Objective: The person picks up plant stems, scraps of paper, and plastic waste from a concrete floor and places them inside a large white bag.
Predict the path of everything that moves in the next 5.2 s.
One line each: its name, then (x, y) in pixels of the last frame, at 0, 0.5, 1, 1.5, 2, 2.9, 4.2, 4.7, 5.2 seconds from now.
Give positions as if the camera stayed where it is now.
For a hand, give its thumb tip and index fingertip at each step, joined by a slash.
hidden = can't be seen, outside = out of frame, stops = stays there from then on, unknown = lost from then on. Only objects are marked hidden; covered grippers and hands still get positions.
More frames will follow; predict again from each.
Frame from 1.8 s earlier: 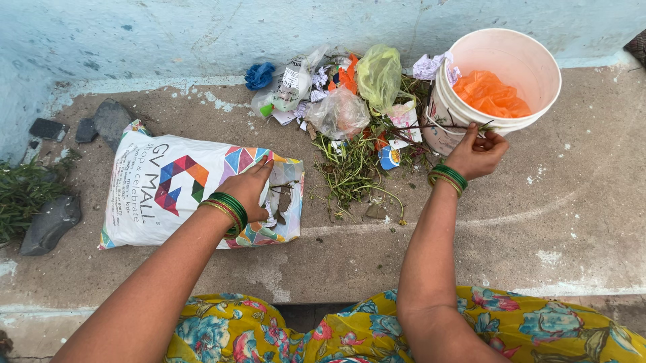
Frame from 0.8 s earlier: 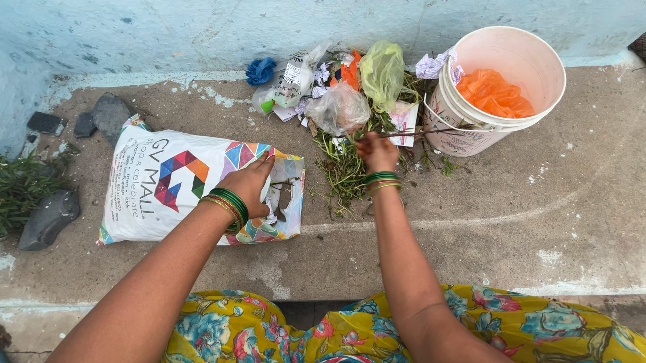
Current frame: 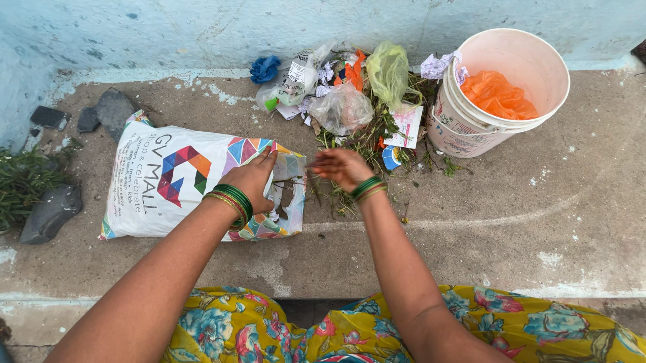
long brown twig: (301, 177) (294, 207) hidden hidden hidden hidden hidden hidden hidden
crumpled lilac-white paper: (439, 67) (439, 67) (439, 67) (439, 67) (427, 66) (452, 66) (284, 209) stops
blue printed paper scrap: (392, 157) (392, 157) (392, 157) (392, 157) (392, 157) (392, 157) (392, 157) (362, 148) (373, 157)
left hand: (266, 210)/(273, 151) (260, 213)/(276, 157) (267, 211)/(274, 155) (268, 201)/(280, 159) (271, 214)/(293, 178) (285, 229)/(299, 186) (278, 224)/(285, 173) (278, 225)/(284, 171) (277, 225)/(283, 177)
right hand: (326, 150)/(321, 157) (333, 180)/(324, 170) (288, 180)/(293, 170) (295, 167)/(300, 168) (438, 69)/(437, 56) (457, 61)/(473, 39) (437, 145)/(470, 151) (369, 163)/(374, 144) (318, 186)/(315, 165)

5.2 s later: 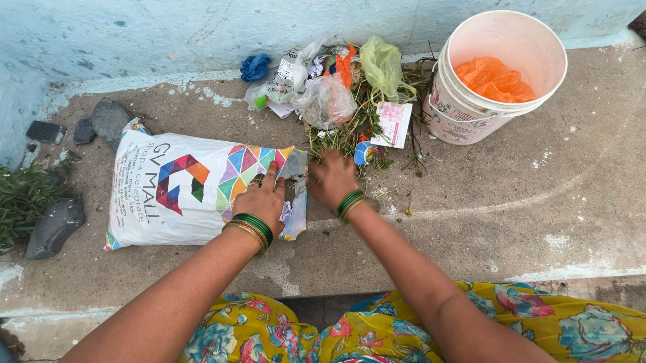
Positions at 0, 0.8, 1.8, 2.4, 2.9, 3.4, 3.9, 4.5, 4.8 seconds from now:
bunch of green plant stems: hidden hidden hidden hidden (363, 155) (367, 153) (369, 137) (285, 162) (264, 195)
left hand: (275, 229)/(278, 179) (279, 232)/(274, 172) (257, 212)/(259, 163) (252, 217)/(263, 175) (263, 213)/(273, 163) (260, 217)/(276, 162) (244, 210)/(261, 155) (235, 207)/(245, 151) (238, 212)/(252, 154)
right hand: (315, 185)/(311, 164) (341, 156)/(339, 153) (318, 157)/(317, 159) (335, 164)/(337, 159) (336, 187)/(358, 171) (373, 158)/(376, 145) (381, 140)/(377, 130) (300, 156)/(288, 147) (272, 198)/(253, 181)

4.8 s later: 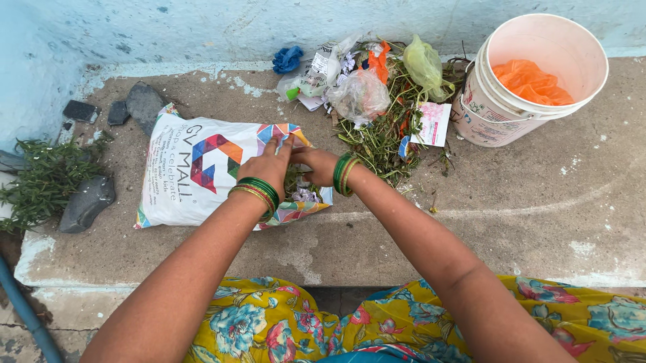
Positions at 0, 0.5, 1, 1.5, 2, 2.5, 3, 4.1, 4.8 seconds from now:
bunch of green plant stems: hidden hidden hidden hidden (384, 156) (384, 156) (386, 161) (404, 121) (355, 132)
left hand: (272, 190)/(289, 135) (302, 207)/(308, 150) (303, 204)/(309, 144) (293, 199)/(315, 163) (290, 201)/(312, 165) (288, 197)/(310, 162) (290, 199)/(310, 163) (290, 197)/(306, 152) (275, 186)/(285, 130)
right hand: (303, 182)/(286, 163) (310, 202)/(314, 169) (272, 195)/(270, 188) (336, 168)/(335, 160) (367, 184)/(363, 178) (388, 142)/(386, 145) (371, 182)/(404, 151) (418, 127)/(410, 117) (361, 132)/(357, 124)

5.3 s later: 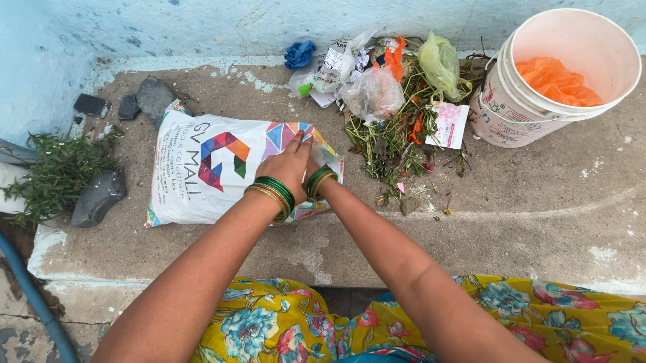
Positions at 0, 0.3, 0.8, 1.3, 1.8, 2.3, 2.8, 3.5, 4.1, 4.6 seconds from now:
left hand: (298, 195)/(307, 137) (297, 206)/(310, 155) (307, 208)/(318, 148) (302, 208)/(318, 156) stops
right hand: (282, 169)/(275, 160) (311, 186)/(314, 170) (306, 176)/(308, 169) (362, 187)/(352, 173) (383, 271)/(358, 245) (381, 236)/(367, 201) (426, 174)/(433, 171) (423, 170)/(421, 165) (420, 202)/(421, 206) (398, 185)/(417, 153)

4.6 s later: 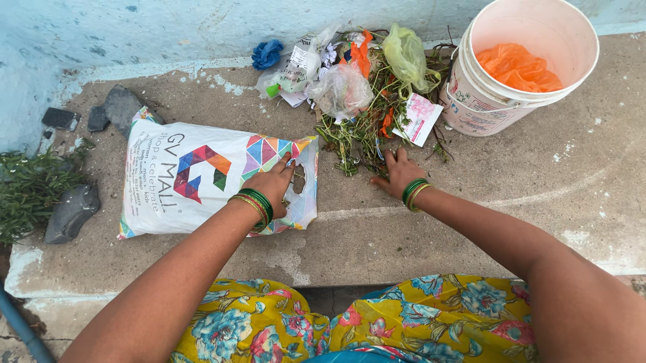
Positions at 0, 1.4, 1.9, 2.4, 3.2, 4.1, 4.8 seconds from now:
blue printed paper scrap: (380, 149) (380, 149) (376, 146) (370, 140) (368, 159) stops
right hand: (372, 182)/(389, 150) (408, 117)/(408, 88) (394, 150)/(383, 128) (388, 163)/(386, 150) (409, 134)/(409, 129) (291, 211)/(285, 197) (430, 144)/(432, 131)

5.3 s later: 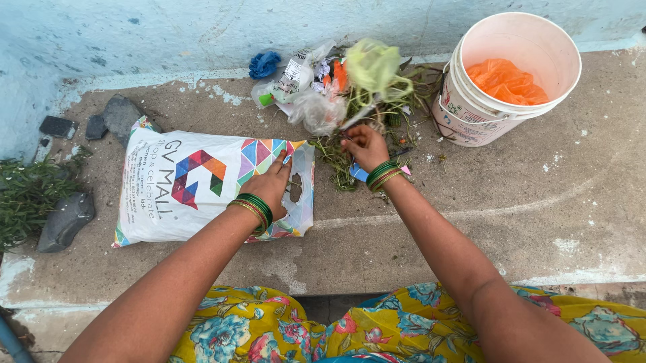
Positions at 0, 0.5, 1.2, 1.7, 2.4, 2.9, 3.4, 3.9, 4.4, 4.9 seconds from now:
pink and white paper card: (361, 113) (359, 123) (341, 111) (355, 98) hidden hidden hidden hidden hidden hidden
clear crumpled plastic bag: (319, 111) (319, 111) (319, 111) (311, 101) (293, 175) hidden hidden hidden hidden hidden
light green plastic bag: (373, 69) (373, 69) (373, 69) (373, 69) (373, 69) (373, 69) (373, 69) (376, 70) (312, 152) hidden
right hand: (343, 142)/(346, 137) (375, 121)/(385, 116) (335, 153)/(328, 104) (348, 118)/(358, 112) (277, 191)/(272, 172) (257, 210)/(254, 199) (355, 147)/(352, 135) (369, 130)/(372, 118) (330, 166)/(343, 130) (269, 192)/(265, 181)

